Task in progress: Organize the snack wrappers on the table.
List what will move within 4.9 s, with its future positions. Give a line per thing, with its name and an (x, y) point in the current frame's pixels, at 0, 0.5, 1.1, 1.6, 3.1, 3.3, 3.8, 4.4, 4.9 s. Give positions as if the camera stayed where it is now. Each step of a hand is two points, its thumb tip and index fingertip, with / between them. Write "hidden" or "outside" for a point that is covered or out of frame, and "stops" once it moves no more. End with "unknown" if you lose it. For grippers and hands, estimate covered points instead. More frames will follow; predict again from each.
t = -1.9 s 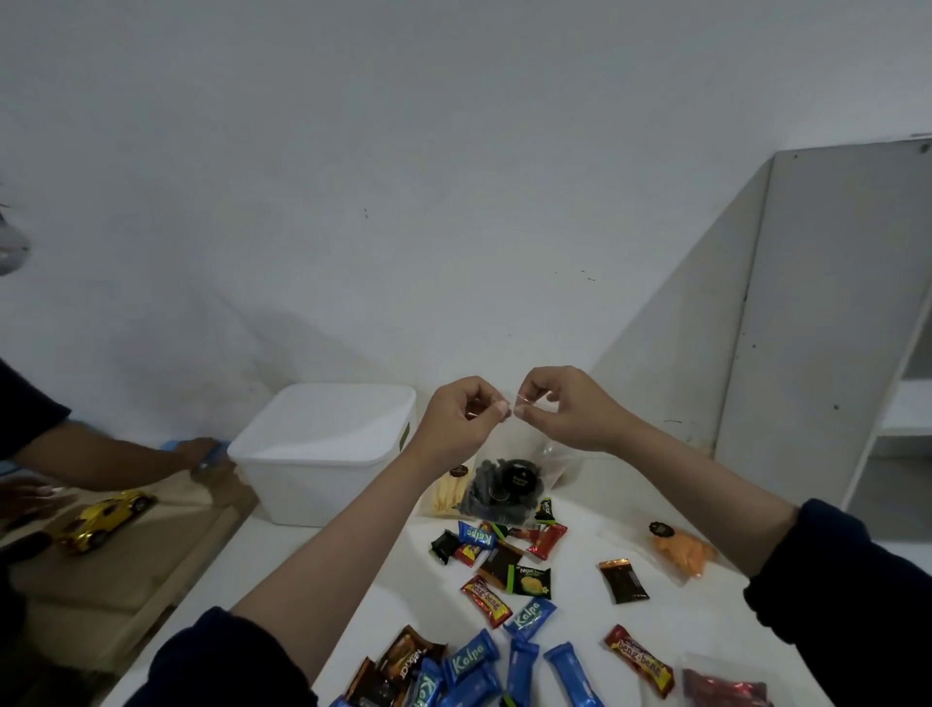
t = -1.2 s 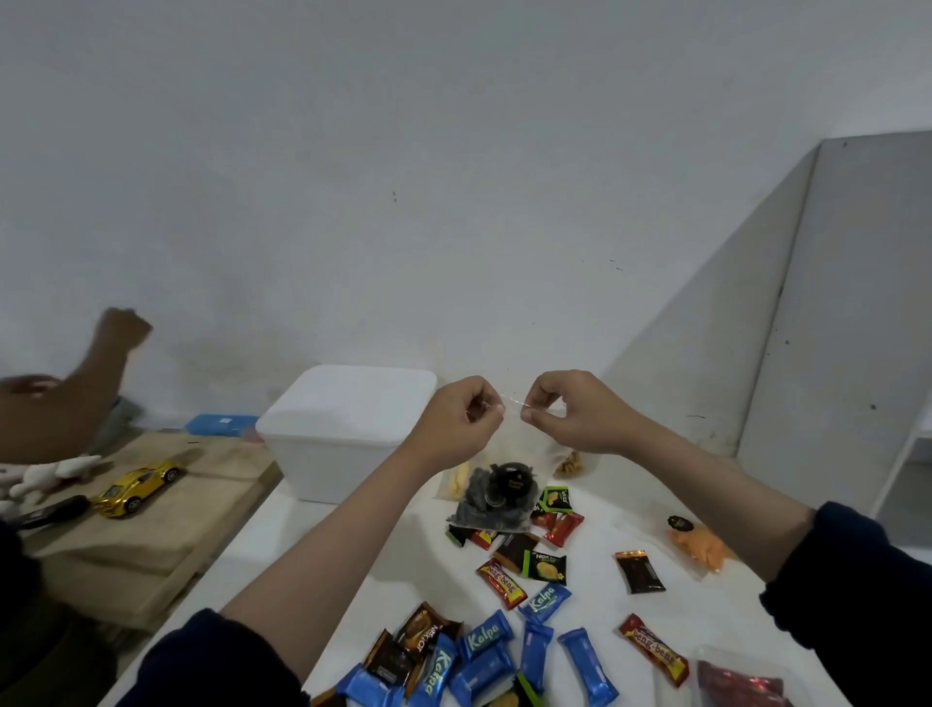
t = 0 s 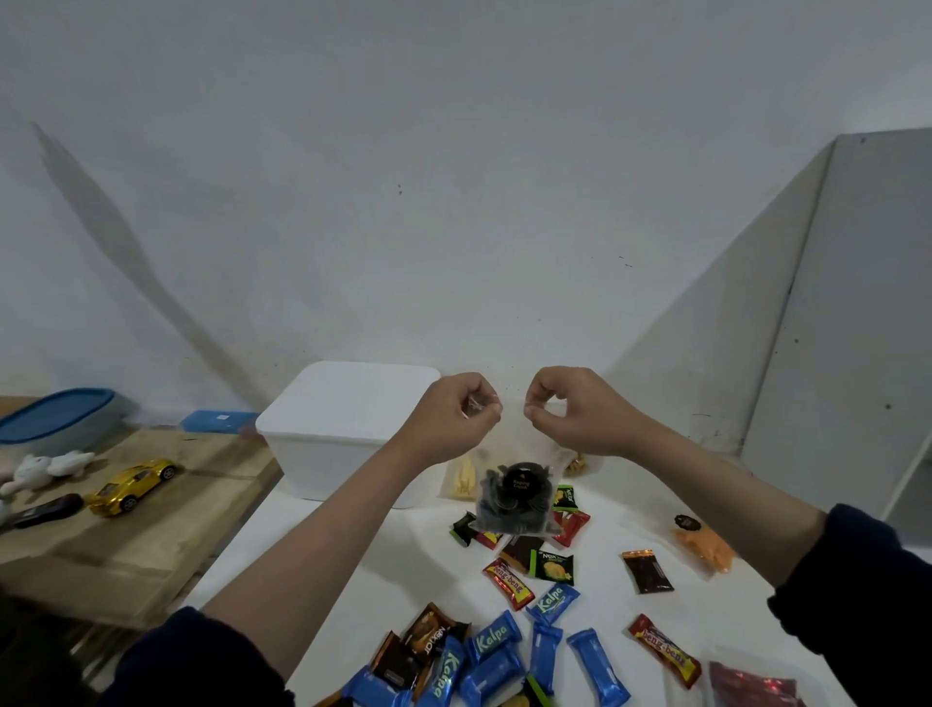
clear bag of dark snacks: (517, 487) (521, 493) (523, 500) (512, 500) (523, 497) (536, 495) (505, 531) (540, 568) (540, 545)
left hand: (497, 405)/(497, 411) (512, 403)/(513, 409) (507, 418)/(506, 423) (521, 422)/(519, 428) (528, 415)/(525, 420) (509, 415)/(503, 411) (496, 453)/(500, 453) (540, 482)/(529, 511) (532, 493)/(541, 506)
right hand: (526, 408)/(529, 414) (527, 405)/(526, 407) (531, 415)/(533, 420) (523, 422)/(524, 425) (547, 426)/(563, 427) (561, 409)/(576, 416) (536, 465)/(539, 473) (537, 512)/(527, 516) (546, 508)/(535, 519)

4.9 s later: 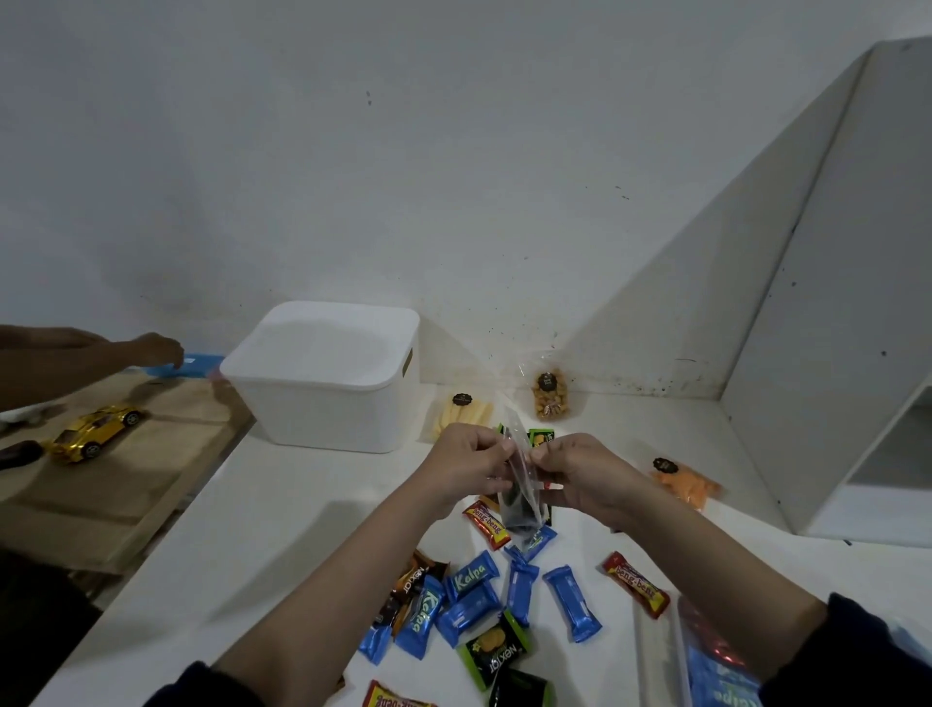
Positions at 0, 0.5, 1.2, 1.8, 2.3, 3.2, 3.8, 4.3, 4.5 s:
clear bag of dark snacks: (521, 496) (549, 481) (589, 451) (579, 438) (590, 441) stops
clear bag of golden-brown snacks: (549, 392) (549, 392) (549, 392) (549, 392) (570, 315) (600, 300) (545, 438) (560, 463) (560, 464)
left hand: (515, 442)/(524, 456) (536, 453)/(538, 449) (578, 434)/(572, 433) (552, 398)/(531, 390) (533, 374)/(524, 369) (545, 327)/(550, 332) (525, 345)/(534, 355) (524, 345)/(528, 357) (531, 355)/(529, 357)
right hand: (528, 457)/(517, 470) (603, 402)/(577, 409) (610, 438)/(615, 432) (595, 401)/(605, 387) (562, 368)/(569, 368) (603, 343)/(609, 333) (543, 349)/(547, 356) (549, 355)/(545, 363) (547, 357)/(545, 364)

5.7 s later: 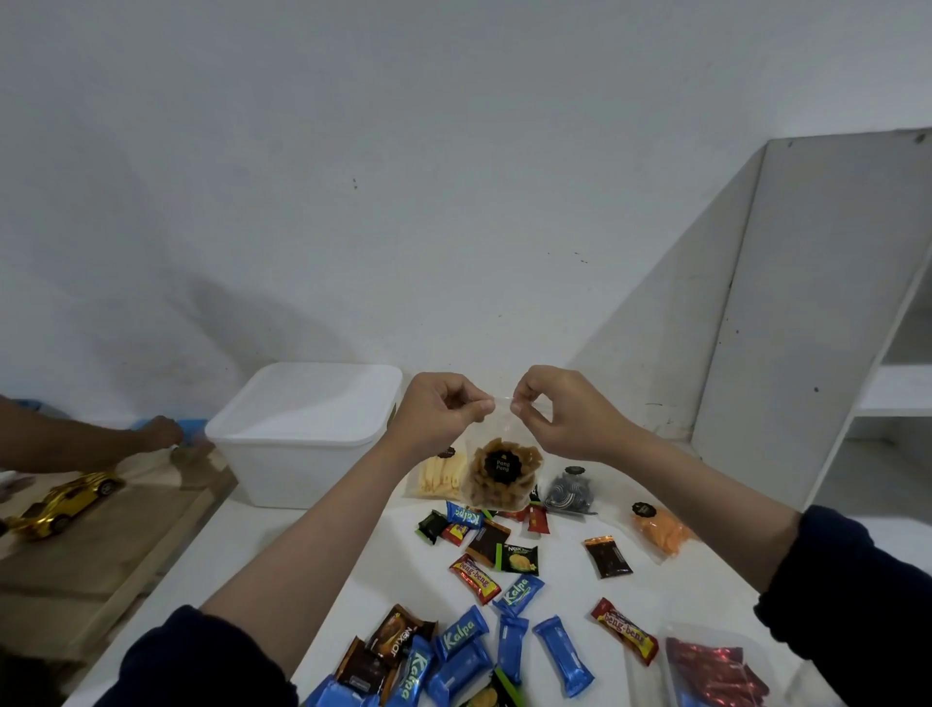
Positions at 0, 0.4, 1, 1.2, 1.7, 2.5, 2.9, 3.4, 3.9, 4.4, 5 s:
clear bag of golden-brown snacks: (502, 466) (505, 465) (506, 463) (490, 475) (506, 460) (499, 472) (485, 481) (495, 476) stops
left hand: (490, 405)/(488, 408) (498, 404)/(498, 406) (502, 402)/(501, 405) (497, 403)/(493, 407) (485, 398)/(489, 388) (471, 407)/(470, 380) (486, 414)/(486, 382) (487, 415)/(483, 418) (495, 413)/(493, 415) (489, 418)/(490, 420) (481, 412)/(480, 418)
right hand: (514, 405)/(515, 409) (510, 406)/(511, 409) (507, 403)/(511, 408) (508, 405)/(516, 410) (521, 395)/(524, 399) (522, 415)/(541, 400) (500, 421)/(512, 424) (505, 418)/(513, 424) (506, 413)/(507, 415) (497, 418)/(500, 421) (502, 416)/(509, 418)

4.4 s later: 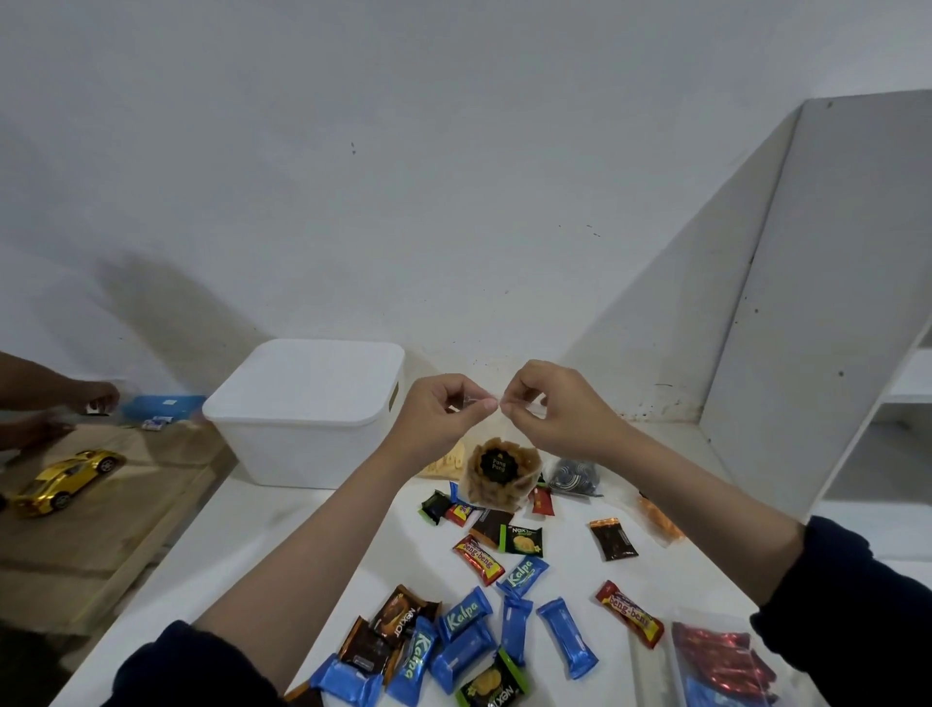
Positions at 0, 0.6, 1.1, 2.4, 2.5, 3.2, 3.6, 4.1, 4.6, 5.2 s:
clear bag of golden-brown snacks: (501, 466) (501, 463) (480, 470) (509, 493) (507, 494) (514, 438) (503, 445) (513, 426) stops
clear bag of orange snacks: (660, 518) (660, 518) (660, 518) (660, 518) (660, 518) (660, 518) (660, 518) (660, 518) (668, 519) (670, 470)
left hand: (495, 404)/(496, 405) (487, 397)/(486, 404) (466, 396)/(472, 391) (500, 440)/(501, 453) (496, 443)/(499, 452) (490, 400)/(496, 407) (498, 448)/(483, 434) (515, 431)/(501, 422) (628, 495)/(622, 493) (645, 431)/(655, 435)
right hand: (504, 403)/(507, 407) (509, 401)/(517, 404) (517, 425)/(525, 416) (510, 459)/(499, 466) (512, 458)/(499, 465) (503, 453)/(517, 438) (515, 426)/(530, 427) (537, 424)/(544, 418) (646, 486)/(656, 475) (672, 467)/(698, 439)

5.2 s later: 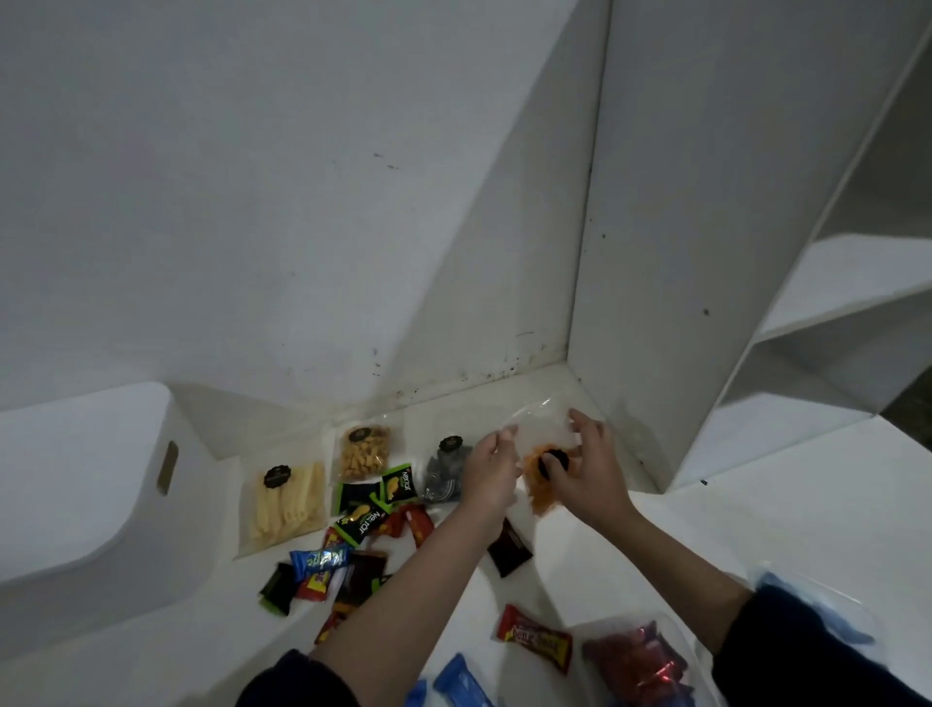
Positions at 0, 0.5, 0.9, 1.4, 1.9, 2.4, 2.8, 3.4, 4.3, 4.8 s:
clear bag of orange snacks: (545, 469) (422, 552) outside outside outside outside outside outside outside outside
left hand: (508, 427)/(521, 424) (372, 453)/(391, 440) (231, 557)/(257, 549) (107, 640)/(142, 651) (83, 643)/(108, 681) (144, 633)/(144, 658) (121, 667)/(132, 675) (128, 635)/(112, 686) (152, 648)/(132, 704) (178, 657)/(180, 672)
right hand: (546, 457)/(567, 411) (453, 462)/(474, 420) (307, 544)/(311, 527) (192, 633)/(201, 615) (171, 633)/(182, 650) (175, 630)/(192, 641) (170, 631)/(177, 648) (182, 644)/(206, 628) (181, 655)/(203, 643) (198, 639)/(208, 650)

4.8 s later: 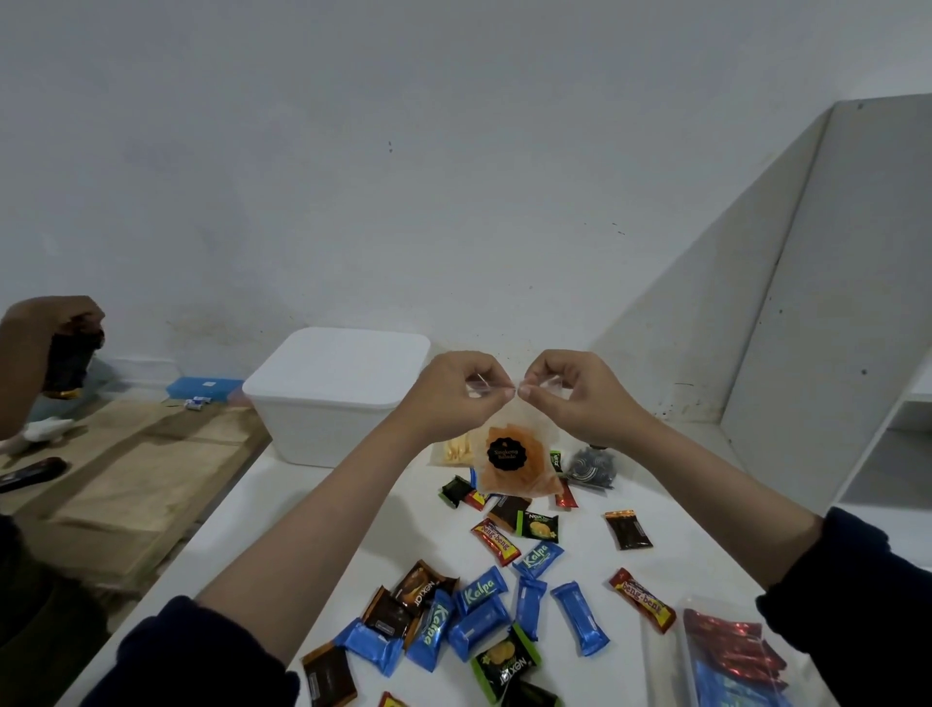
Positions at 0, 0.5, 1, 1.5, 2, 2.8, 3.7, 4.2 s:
clear bag of orange snacks: (513, 455) (518, 463) (526, 454) (511, 449) (507, 443) (524, 488) (521, 477) (546, 444)
left hand: (512, 389)/(514, 393) (516, 398)/(516, 405) (518, 387)/(518, 390) (519, 386)/(516, 391) (478, 377)/(482, 384) (514, 415)/(510, 433) (501, 426)/(506, 435) (501, 407)/(501, 400)
right hand: (519, 387)/(523, 392) (522, 396)/(523, 398) (533, 381)/(541, 389) (532, 393)/(547, 393) (551, 390)/(564, 390) (527, 439)/(527, 439) (513, 440)/(515, 442) (549, 456)/(563, 437)

